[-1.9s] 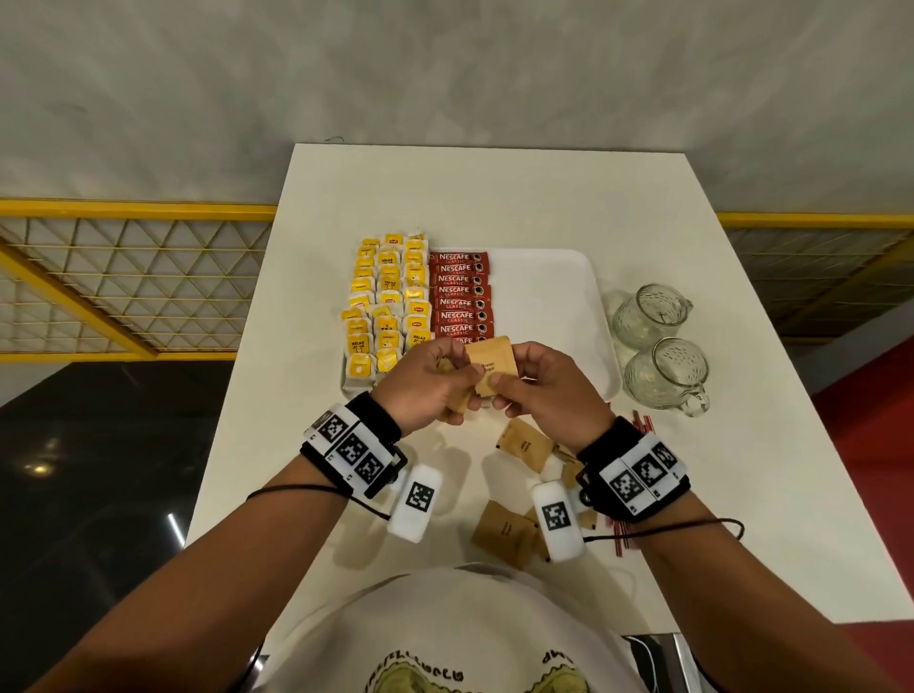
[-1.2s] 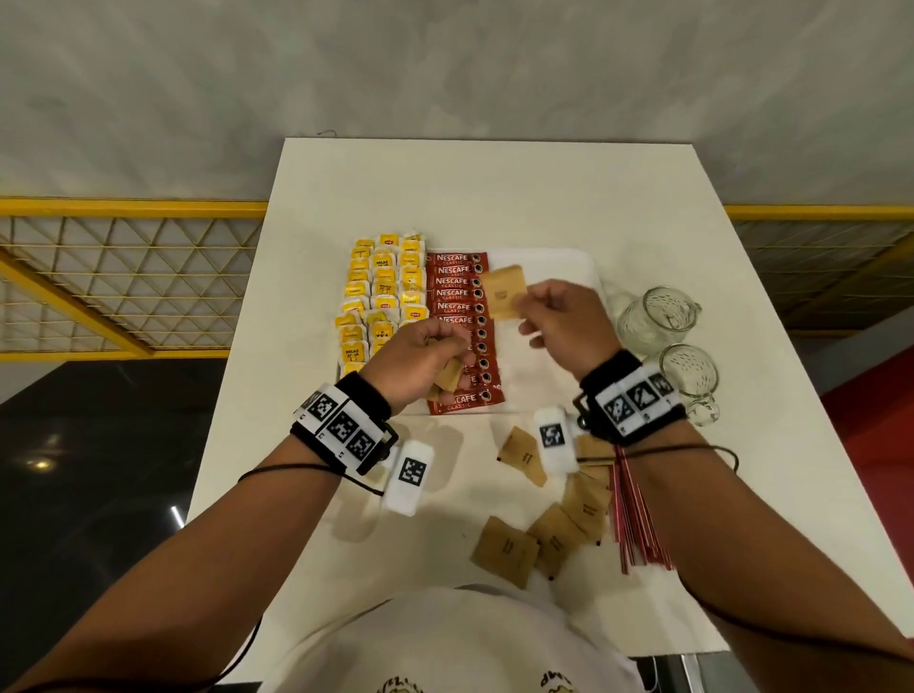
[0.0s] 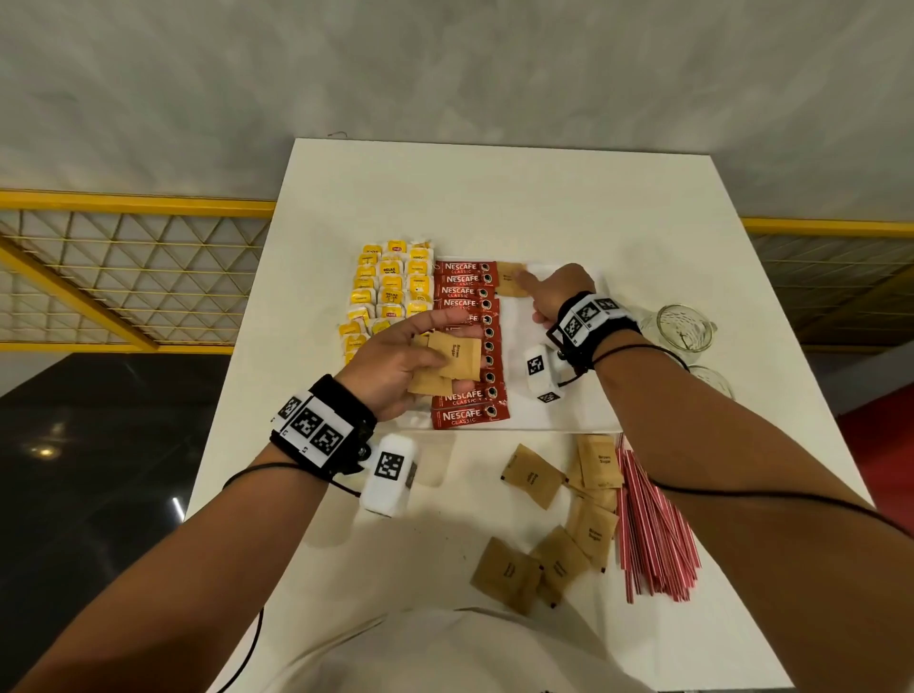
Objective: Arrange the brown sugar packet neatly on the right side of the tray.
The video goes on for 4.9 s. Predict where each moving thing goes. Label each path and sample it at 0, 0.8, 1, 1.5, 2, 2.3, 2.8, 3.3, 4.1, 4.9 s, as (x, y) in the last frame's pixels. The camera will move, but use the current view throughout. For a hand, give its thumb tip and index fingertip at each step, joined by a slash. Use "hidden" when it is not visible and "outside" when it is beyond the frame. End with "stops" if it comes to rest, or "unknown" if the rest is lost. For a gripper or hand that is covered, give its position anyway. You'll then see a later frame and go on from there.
brown sugar packet: (457, 354) (478, 359) (492, 353) (494, 333) (540, 270) (535, 277) stops
brown sugar packet: (428, 377) (435, 392) (446, 414) (450, 405) (450, 383) (446, 388) (441, 386) (441, 364) (481, 345) (485, 346)
left hand: (446, 367)/(467, 323) (466, 362)/(458, 344) (482, 379)/(480, 362) (484, 357)/(487, 364) (475, 355)/(487, 349) (471, 360)/(481, 351) (461, 362)/(476, 346) (435, 333)/(462, 312) (483, 370)/(484, 368) (469, 327)/(487, 355)
right hand: (517, 270)/(534, 304) (482, 370)/(476, 363) (494, 351)/(491, 354) (504, 344)/(497, 348) (549, 275)/(549, 279) (543, 288)/(552, 299) (535, 284)/(554, 295) (486, 324)/(495, 347) (485, 320)/(483, 313) (494, 352)/(492, 341)

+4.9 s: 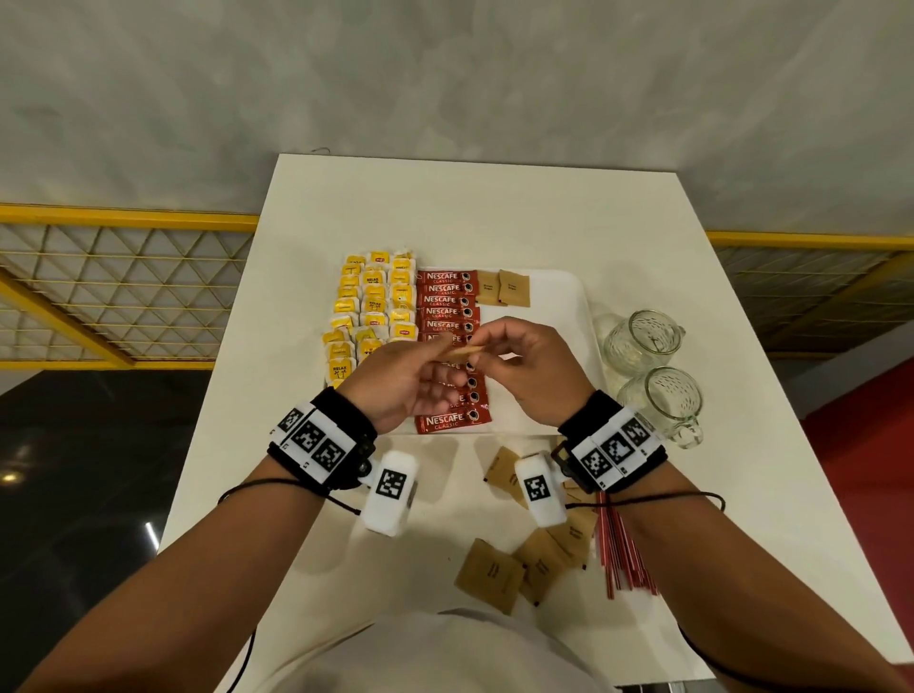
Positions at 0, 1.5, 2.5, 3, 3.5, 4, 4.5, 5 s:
brown sugar packet: (466, 350) (501, 304) (493, 314) stops
brown sugar packet: (578, 461) (578, 461) (578, 461) (562, 461) (549, 461) (521, 390) (481, 408) (493, 392)
brown sugar packet: (578, 494) (578, 494) (578, 494) hidden hidden hidden (451, 374) (440, 363)
brown sugar packet: (554, 472) (554, 472) (554, 472) hidden hidden hidden (448, 416) hidden
brown sugar packet: (501, 472) (501, 472) (501, 472) (535, 487) (520, 482) (490, 426) (442, 399) hidden
left hand: (450, 331)/(468, 359) (476, 356)/(474, 354) (492, 426)/(488, 410) (517, 492)/(525, 461) (507, 489)/(481, 481) (485, 358)/(518, 413) (478, 379)/(493, 370) (478, 385)/(476, 362)
right hand: (475, 356)/(472, 345) (512, 311)/(511, 318) (509, 316)/(522, 329) (544, 490)/(576, 468) (561, 460)/(565, 467) (525, 383)/(524, 388) (491, 402)/(499, 386) (504, 390)/(503, 405)

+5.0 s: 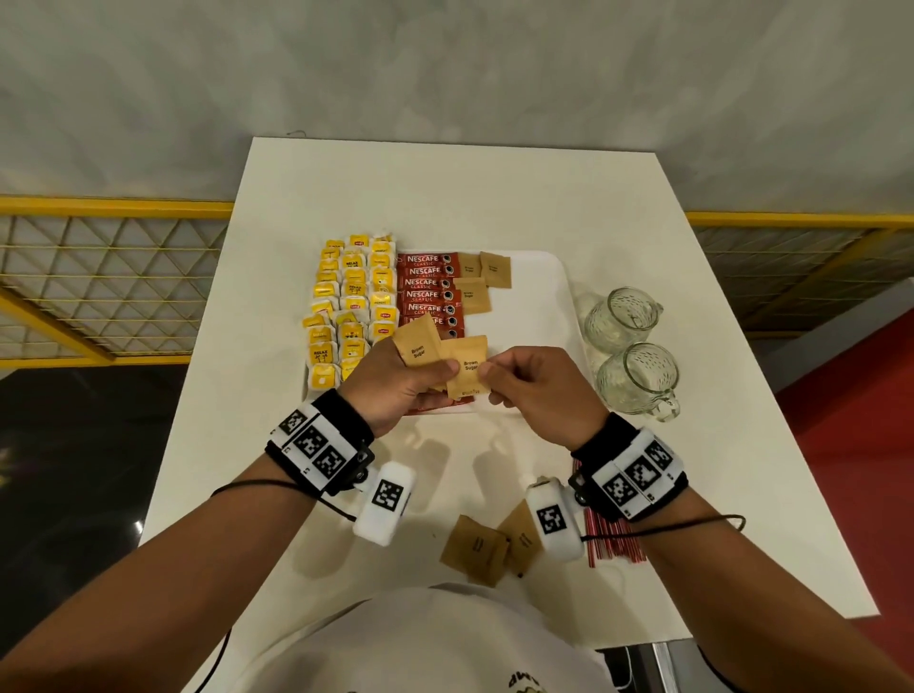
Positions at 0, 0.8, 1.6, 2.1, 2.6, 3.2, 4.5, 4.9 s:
brown sugar packet: (467, 364) (468, 354) (466, 342) (464, 357) (470, 326) (500, 291) stops
brown sugar packet: (418, 342) (425, 350) (421, 354) (420, 349) (422, 336) (422, 340) (434, 347) (441, 341)
brown sugar packet: hidden hidden (435, 391) (428, 388) (433, 372) (431, 373) (398, 333) (399, 333)
left hand: (458, 363)/(456, 342) (460, 379)/(467, 361) (454, 353)/(458, 357) (454, 354)/(454, 345) (458, 333)/(456, 335) (447, 346)/(447, 340) (438, 350)/(443, 334) (442, 342)/(437, 337)
right hand: (483, 367)/(483, 382) (486, 355)/(482, 336) (478, 351)/(476, 359) (481, 354)/(469, 333) (488, 334)/(484, 340) (511, 302)/(521, 319) (512, 280)/(513, 266) (468, 294)/(456, 315)

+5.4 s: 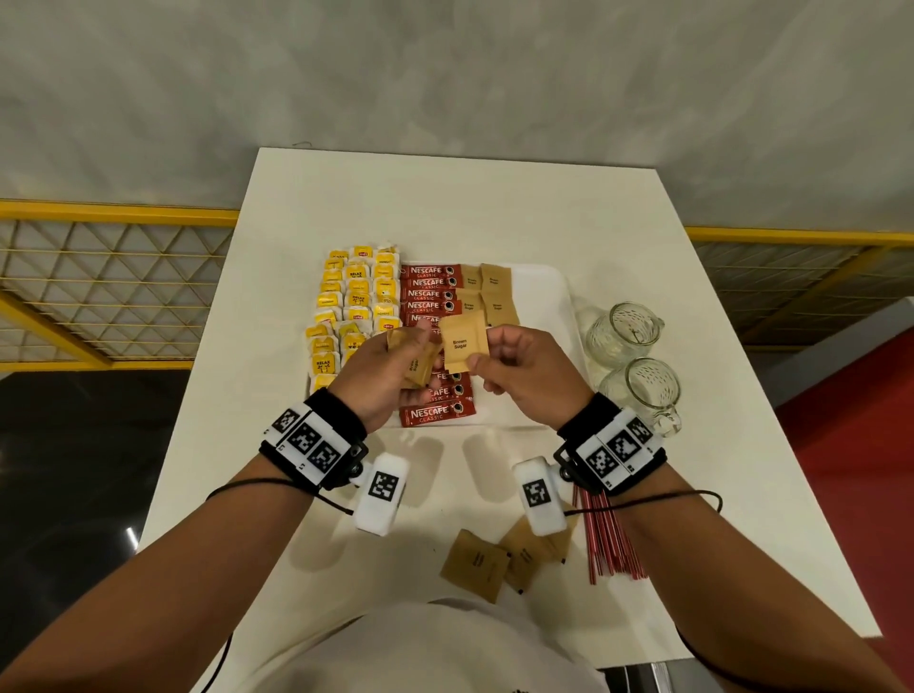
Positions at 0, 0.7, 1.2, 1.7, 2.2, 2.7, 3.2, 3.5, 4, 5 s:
brown sugar packet: (464, 342) (474, 344) (480, 330) stops
brown sugar packet: (418, 364) (421, 368) (418, 367) (420, 368) (431, 358) (457, 366) (478, 358) (510, 325) (506, 333) (506, 333)
brown sugar packet: (398, 340) (401, 342) (394, 341) (394, 341) (399, 344) (408, 344) (425, 351) (423, 356) (417, 352) (445, 365)
left hand: (431, 319)/(446, 340) (436, 336)/(443, 343) (424, 325)/(438, 342) (425, 330)/(438, 345) (423, 349)/(437, 337) (447, 353)/(446, 348) (455, 368)/(455, 360) (455, 371)/(454, 359) (446, 369)/(449, 357) (442, 362)/(468, 345)
right hand: (472, 360)/(469, 354) (490, 343)/(485, 354) (491, 331)/(489, 340) (487, 333)/(494, 344) (482, 330)/(495, 358) (460, 378)/(456, 371) (494, 363)/(489, 374) (525, 327)/(524, 343) (520, 334)/(526, 355) (451, 379)/(463, 398)

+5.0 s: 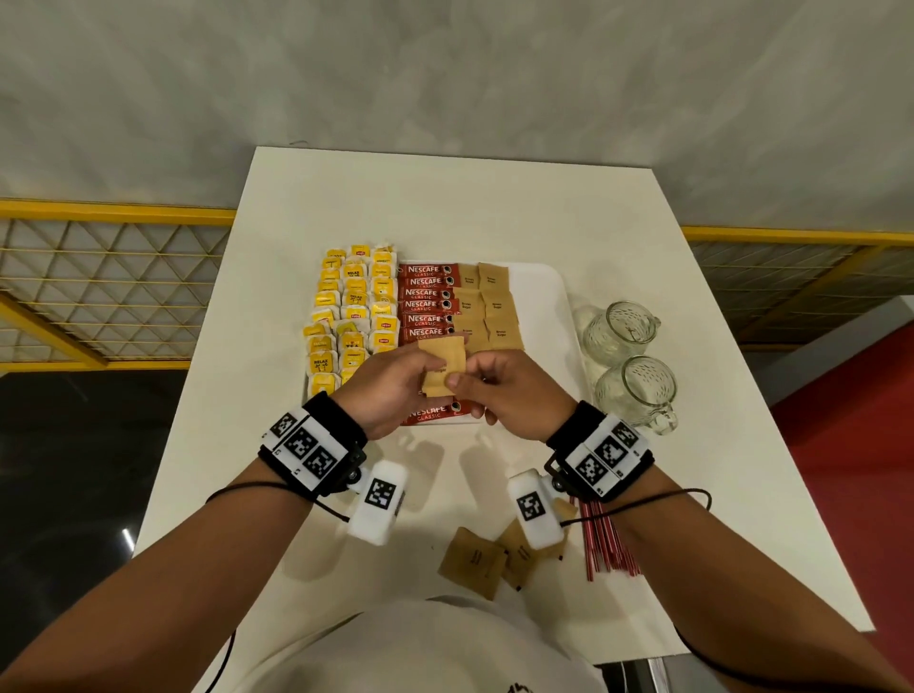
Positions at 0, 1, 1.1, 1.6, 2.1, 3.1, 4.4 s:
brown sugar packet: (443, 363) (486, 357) (485, 357) (478, 361) stops
brown sugar packet: (473, 562) (473, 562) (473, 562) (473, 562) (473, 562) (466, 525) (428, 393)
brown sugar packet: (517, 554) (517, 554) (517, 554) (517, 554) (517, 554) (502, 544) (479, 398)
brown sugar packet: (563, 522) (563, 522) (563, 522) (563, 522) (563, 522) (525, 532) (459, 429)
left hand: (439, 360)/(465, 344) (451, 398)/(456, 397) (450, 407)/(454, 406) (446, 412)/(450, 412) (454, 419)/(457, 416) (454, 526)/(449, 515) (464, 416)/(468, 399)
right hand: (449, 378)/(460, 396) (500, 357)/(501, 375) (497, 355)/(498, 374) (488, 361)/(496, 377) (491, 359)/(513, 386) (510, 542)/(524, 517) (486, 395)/(488, 415)

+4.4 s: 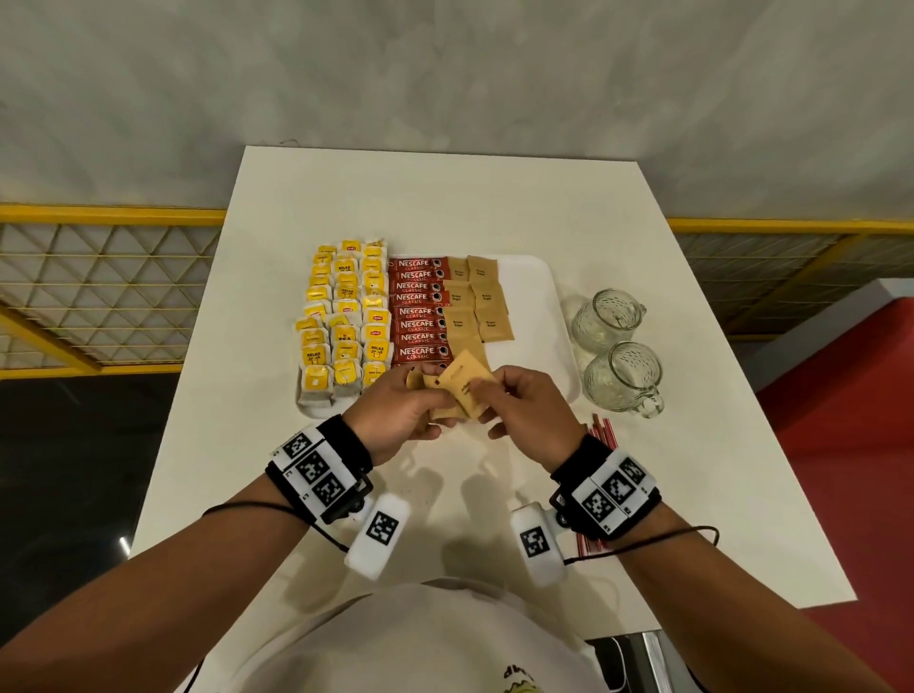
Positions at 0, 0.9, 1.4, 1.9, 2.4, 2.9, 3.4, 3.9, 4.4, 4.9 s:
brown sugar packet: (468, 383) (480, 393) (461, 381) (503, 344) (496, 351) stops
brown sugar packet: (444, 403) (448, 413) (457, 420) (454, 401) (450, 401) (452, 395) (454, 395) (451, 389) (452, 392) (457, 384)
left hand: (454, 402)/(458, 385) (461, 411)/(463, 395) (464, 403)/(466, 393) (452, 407)/(464, 387) (449, 406)/(460, 385) (446, 401)/(446, 377) (448, 399)/(448, 376) (443, 394)/(442, 369) (449, 401)/(446, 389) (456, 399)/(457, 393)
right hand: (476, 381)/(478, 401) (484, 391)/(480, 393) (472, 388)/(471, 371) (519, 335)/(511, 355) (512, 347)/(515, 368) (500, 353)/(510, 369) (505, 359)/(528, 378) (486, 349)/(493, 350) (469, 389)/(471, 390) (467, 391)/(473, 404)

